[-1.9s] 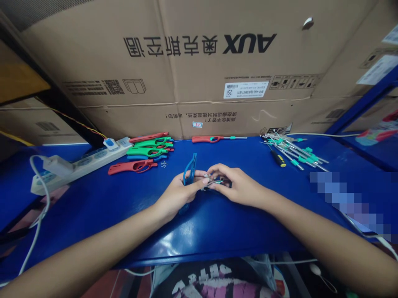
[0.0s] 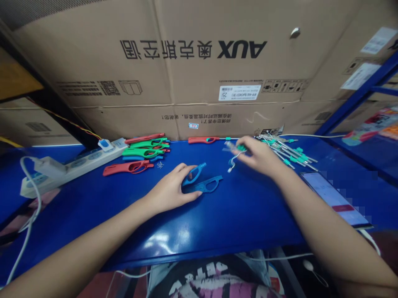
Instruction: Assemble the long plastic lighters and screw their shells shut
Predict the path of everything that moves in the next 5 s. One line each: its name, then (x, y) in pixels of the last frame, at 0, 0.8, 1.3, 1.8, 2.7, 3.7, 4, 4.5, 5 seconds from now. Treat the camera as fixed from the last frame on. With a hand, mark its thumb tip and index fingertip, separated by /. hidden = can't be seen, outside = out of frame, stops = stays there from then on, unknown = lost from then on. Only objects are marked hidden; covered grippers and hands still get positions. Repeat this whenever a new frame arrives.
blue lighter shell half: (193, 175) (209, 188) (172, 191) (148, 143) (142, 148) stops
blue lighter shell half: (208, 185) (211, 194) (169, 196) (147, 145) hidden hidden hidden hidden hidden
metal lighter tube with wired mechanism: (239, 151) (263, 132) hidden hidden hidden hidden hidden hidden hidden
red lighter shell half: (203, 140) (203, 140) (195, 156) (197, 192) (204, 185) (204, 186) (203, 183) (202, 179) (204, 174)
red lighter shell half: (203, 142) (203, 142) (195, 157) (197, 195) (203, 187) stops
metal lighter tube with wires and green trigger: (228, 138) (228, 138) (231, 155) (236, 180) (235, 174) hidden hidden (223, 172) (221, 172)
left hand: (201, 194)/(200, 169) (209, 195)/(210, 182) (158, 196)/(169, 190) (140, 147)/(146, 139) (202, 192)/(205, 184) (205, 193)/(207, 185) (204, 190)/(206, 181) (203, 186)/(206, 178) (201, 181)/(203, 174)
right hand: (236, 152)/(237, 149) (242, 139)/(242, 129) (208, 160)/(210, 159) (209, 202)/(210, 184) (209, 194)/(215, 182) (210, 197)/(213, 180) (218, 182)/(219, 179) stops

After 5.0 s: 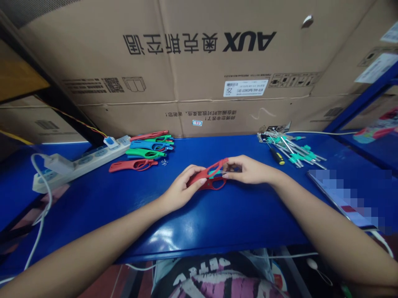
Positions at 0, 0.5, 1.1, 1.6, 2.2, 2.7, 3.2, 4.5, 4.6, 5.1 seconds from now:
red lighter shell half: (209, 171) (185, 160) (191, 168) (196, 169) (200, 182) (190, 174) (199, 181) (202, 179) stops
metal lighter tube with wires and green trigger: (226, 170) (220, 176) (222, 169) (213, 174) (226, 180) (221, 173) (283, 132) hidden hidden hidden
small clear gas tank: hidden (196, 184) (195, 173) (199, 176) hidden hidden hidden (247, 146) stops
left hand: (205, 179)/(208, 172) (195, 172)/(188, 166) (196, 176)/(185, 178) (210, 179)/(209, 181) (204, 190)/(202, 182) (194, 184)/(184, 182) (195, 189)/(203, 173) (196, 186)/(201, 175) (196, 186)/(201, 175) (201, 186)/(204, 174)
right hand: (222, 177)/(226, 176) (220, 177)/(222, 181) (226, 166)/(229, 172) (211, 182)/(215, 177) (231, 186)/(225, 184) (222, 180)/(222, 180) (280, 136)/(282, 134) (213, 183)/(213, 178) (215, 178)/(216, 178) (210, 189)/(212, 177)

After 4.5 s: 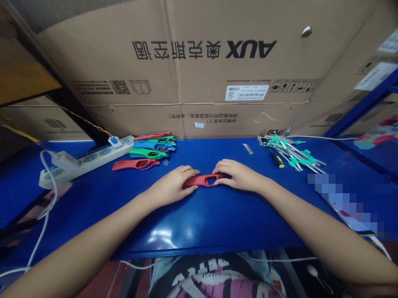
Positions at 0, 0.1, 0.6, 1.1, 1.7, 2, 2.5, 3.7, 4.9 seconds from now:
red lighter shell half: (203, 180) (203, 180) (205, 180) (204, 178) (202, 180) (198, 184) (166, 162) (140, 163) (136, 161)
red lighter shell half: (203, 182) (203, 182) (205, 182) (204, 180) (203, 182) (199, 186) (165, 165) (138, 165) hidden
left hand: (197, 186)/(202, 175) (196, 186)/(202, 175) (201, 186)/(204, 175) (199, 186)/(203, 173) (199, 187)/(202, 179) (186, 190)/(193, 181) (165, 169)/(164, 165) (143, 151)/(141, 143) (159, 135)/(157, 136)
right hand: (214, 184)/(213, 179) (216, 179)/(217, 179) (211, 189)/(213, 178) (214, 187)/(215, 175) (219, 171)/(220, 163) (247, 152)/(244, 146) (286, 145)/(290, 140) (227, 166)/(225, 165) (231, 156)/(224, 151)

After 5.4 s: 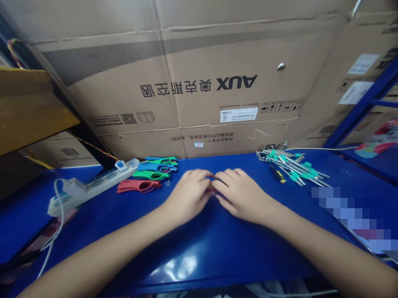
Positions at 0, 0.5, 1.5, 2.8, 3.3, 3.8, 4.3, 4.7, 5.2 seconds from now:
red lighter shell half: (210, 187) (216, 191) (214, 189) (215, 189) (202, 191) stops
red lighter shell half: (210, 190) (216, 194) (218, 211) (221, 202) (216, 199) (207, 207) (208, 205) stops
metal lighter tube with white wires: hidden hidden hidden hidden (293, 163) (269, 154) (223, 191) (221, 191) (225, 205)
left hand: (211, 189)/(211, 189) (208, 198)/(209, 187) (204, 197)/(206, 185) (209, 210)/(214, 199) (209, 207)/(211, 197) (195, 212)/(202, 206) (197, 211)/(201, 199) (201, 211)/(198, 208) (199, 204)/(198, 203)
right hand: (220, 196)/(215, 191) (233, 198)/(233, 195) (230, 202)/(241, 200) (236, 180)/(233, 178) (290, 169)/(291, 167) (266, 157)/(267, 156) (225, 195)/(222, 192) (225, 195)/(222, 193) (229, 206)/(224, 209)

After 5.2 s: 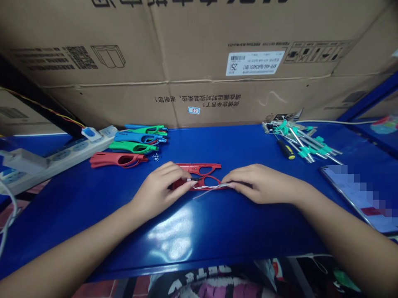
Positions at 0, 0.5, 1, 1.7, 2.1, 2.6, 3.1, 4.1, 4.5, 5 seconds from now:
red lighter shell half: (202, 183) (205, 184) (205, 184) (204, 186) (202, 188) (203, 191) (204, 191) (206, 192) (206, 191) (206, 187)
left hand: (193, 184)/(191, 182) (194, 184)/(200, 180) (194, 183)/(204, 179) (193, 184)/(202, 181) (195, 186)/(204, 183) (198, 192)/(203, 192) (199, 201)/(203, 189) (200, 200)/(212, 183) (199, 200)/(212, 183) (197, 199)/(211, 192)
right hand: (230, 186)/(223, 189) (232, 185)/(231, 186) (235, 189)/(230, 192) (231, 187)/(238, 192) (232, 186)/(237, 191) (234, 186)/(236, 190) (234, 186)/(237, 189) (221, 187)/(221, 189) (223, 184)/(221, 187) (228, 189)/(226, 190)

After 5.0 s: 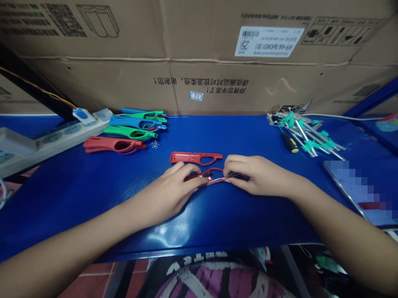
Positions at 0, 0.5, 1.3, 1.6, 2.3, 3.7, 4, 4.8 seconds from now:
right hand: (229, 180)/(227, 180) (231, 174)/(233, 174) (229, 171)/(225, 172) (225, 178)/(219, 178) (221, 180)/(218, 179) (221, 180)/(219, 181) stops

